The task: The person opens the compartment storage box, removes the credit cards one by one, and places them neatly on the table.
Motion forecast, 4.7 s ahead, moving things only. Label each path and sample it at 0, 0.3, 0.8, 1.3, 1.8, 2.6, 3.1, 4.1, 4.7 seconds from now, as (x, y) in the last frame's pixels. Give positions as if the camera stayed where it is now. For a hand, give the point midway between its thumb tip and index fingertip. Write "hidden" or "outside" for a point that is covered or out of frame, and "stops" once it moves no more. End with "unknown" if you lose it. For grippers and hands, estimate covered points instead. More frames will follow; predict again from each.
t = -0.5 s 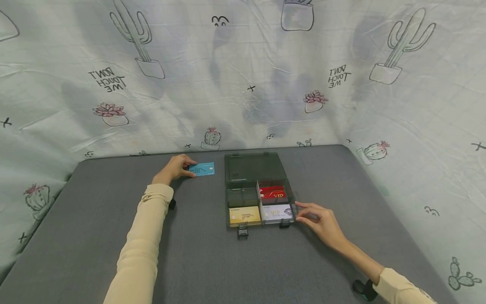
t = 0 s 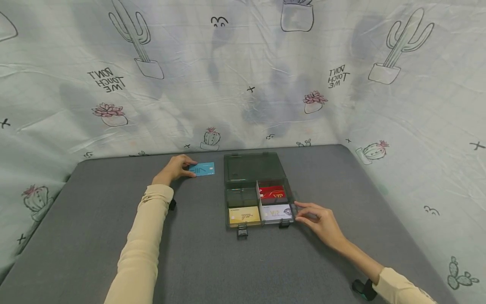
left hand: (192, 169) (191, 168) (194, 163) (209, 171) (228, 185) (259, 205) (262, 211) (267, 217) (269, 217)

